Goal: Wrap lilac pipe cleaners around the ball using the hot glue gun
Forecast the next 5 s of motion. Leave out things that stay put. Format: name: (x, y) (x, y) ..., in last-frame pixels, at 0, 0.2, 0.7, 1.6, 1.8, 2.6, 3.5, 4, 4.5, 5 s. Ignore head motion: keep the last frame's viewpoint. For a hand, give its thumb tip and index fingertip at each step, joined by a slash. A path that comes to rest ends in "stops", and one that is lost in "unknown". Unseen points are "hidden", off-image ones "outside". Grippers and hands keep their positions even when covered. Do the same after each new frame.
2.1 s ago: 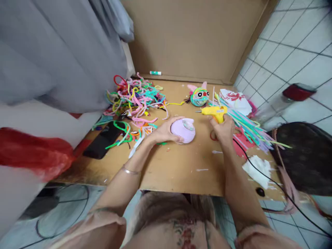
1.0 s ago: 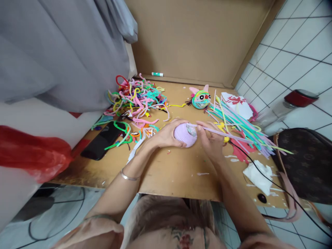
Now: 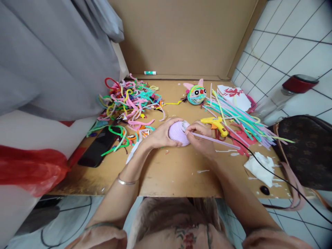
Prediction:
lilac pipe cleaner: (213, 140) (212, 140) (209, 144) (204, 149) (204, 149) (210, 130) (209, 129) (207, 129) (208, 131) (205, 144)
left hand: (181, 145)/(183, 121) (180, 145)/(183, 121) (180, 128)/(183, 121) (179, 123)/(180, 122) stops
right hand: (188, 131)/(187, 134) (188, 132)/(186, 134) (185, 133)/(185, 136) (183, 134)/(181, 137) (182, 134)/(181, 137) (189, 129)/(193, 134) (185, 132)/(191, 135) (186, 134)/(191, 136) (187, 134)/(193, 137) (183, 136)/(186, 127)

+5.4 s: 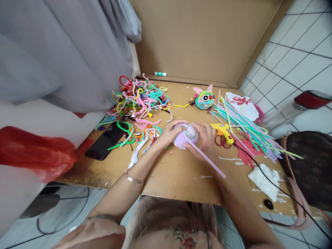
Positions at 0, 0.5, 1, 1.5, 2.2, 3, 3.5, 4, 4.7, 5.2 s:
lilac pipe cleaner: (206, 158) (204, 158) (203, 157) (204, 158) (211, 151) (207, 154) (207, 154) (211, 151) (213, 150) (215, 149)
left hand: (183, 129)/(188, 125) (182, 129)/(186, 125) (183, 129)/(187, 125) (183, 129)/(188, 125) (183, 129)/(188, 125) (182, 129)/(187, 121) (184, 129)/(185, 123) (183, 128)/(185, 124) (190, 144)/(187, 128) (191, 152)/(190, 129)
right hand: (185, 142)/(190, 124) (184, 142)/(190, 133) (184, 141)/(188, 134) (184, 141)/(187, 134) (189, 140)/(190, 140) (188, 140)/(189, 140) (187, 141)/(188, 141) (189, 139)/(190, 141) (191, 137)/(192, 139) (194, 136)/(194, 138)

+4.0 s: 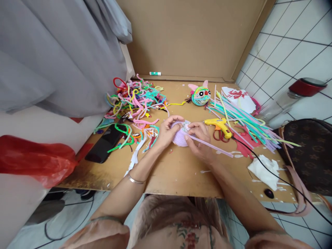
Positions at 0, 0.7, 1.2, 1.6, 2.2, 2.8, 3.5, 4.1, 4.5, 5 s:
lilac pipe cleaner: (209, 145) (211, 145) (213, 144) (215, 140) (214, 141) (200, 139) (194, 130) (191, 130) (194, 132) (205, 146)
left hand: (180, 125)/(182, 121) (188, 140)/(185, 125) (190, 148)/(187, 126) (188, 146)/(186, 124) (187, 145)/(185, 125) (186, 143)/(181, 123) (183, 146)/(181, 125) (182, 148)/(181, 125) (183, 148)/(182, 125) (184, 150)/(186, 128)
right hand: (186, 136)/(187, 137) (189, 134)/(189, 136) (191, 133)/(191, 134) (191, 132)/(192, 135) (191, 133)/(191, 135) (187, 136)/(187, 132) (188, 136)/(183, 130) (189, 134)/(186, 129) (188, 134)/(189, 126) (188, 136)/(185, 133)

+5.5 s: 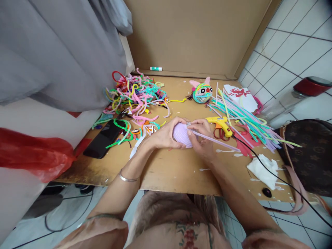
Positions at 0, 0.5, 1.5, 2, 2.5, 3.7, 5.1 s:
yellow hot glue gun: (220, 123) (220, 123) (217, 122) (215, 114) (208, 117) (204, 119) (204, 118)
lilac pipe cleaner: (215, 140) (213, 141) (183, 124) (181, 124) (174, 132) (168, 140) (169, 139)
left hand: (184, 148)/(186, 125) (185, 149)/(185, 125) (183, 140)/(180, 121) (182, 140)/(178, 121) (182, 143)/(179, 122) stops
right hand: (189, 131)/(186, 130) (189, 132)/(185, 131) (212, 125)/(224, 123) (212, 122)/(218, 117) (204, 125)/(211, 121) (202, 125)/(208, 121) (204, 125)/(208, 120)

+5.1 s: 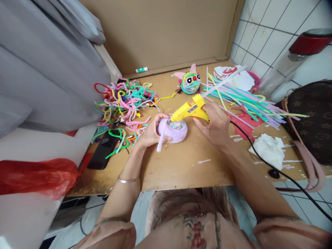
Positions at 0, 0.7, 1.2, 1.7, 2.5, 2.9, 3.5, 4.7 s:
yellow hot glue gun: (190, 109) (192, 109) (213, 101) (216, 107) stops
lilac pipe cleaner: (161, 138) (161, 138) (164, 137) (176, 134) (203, 125) (204, 122) (202, 123) (199, 131)
left hand: (173, 142)/(169, 120) (172, 142)/(168, 120) (173, 143)/(169, 121) (175, 141)/(172, 120) (177, 142)/(174, 121) (176, 143)/(173, 122) (176, 143)/(174, 122) (178, 129)/(172, 121)
right hand: (194, 116)/(197, 110) (194, 116)/(198, 110) (211, 107)/(217, 106) (213, 108)/(221, 100) (181, 126)/(180, 128) (181, 126)/(182, 128) (181, 128)/(182, 131) (180, 129)/(178, 133)

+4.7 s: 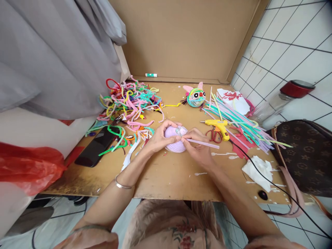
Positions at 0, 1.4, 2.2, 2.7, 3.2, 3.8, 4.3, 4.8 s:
lilac pipe cleaner: (201, 143) (201, 149) (196, 158) (197, 158) (199, 157) (198, 156) (204, 152) (206, 143)
right hand: (183, 139)/(181, 142) (182, 140)/(181, 136) (176, 145)/(175, 133) (176, 145)/(175, 135) (178, 144)/(177, 131) (180, 146)/(182, 133) (184, 141)/(188, 146) (184, 140)/(192, 144)

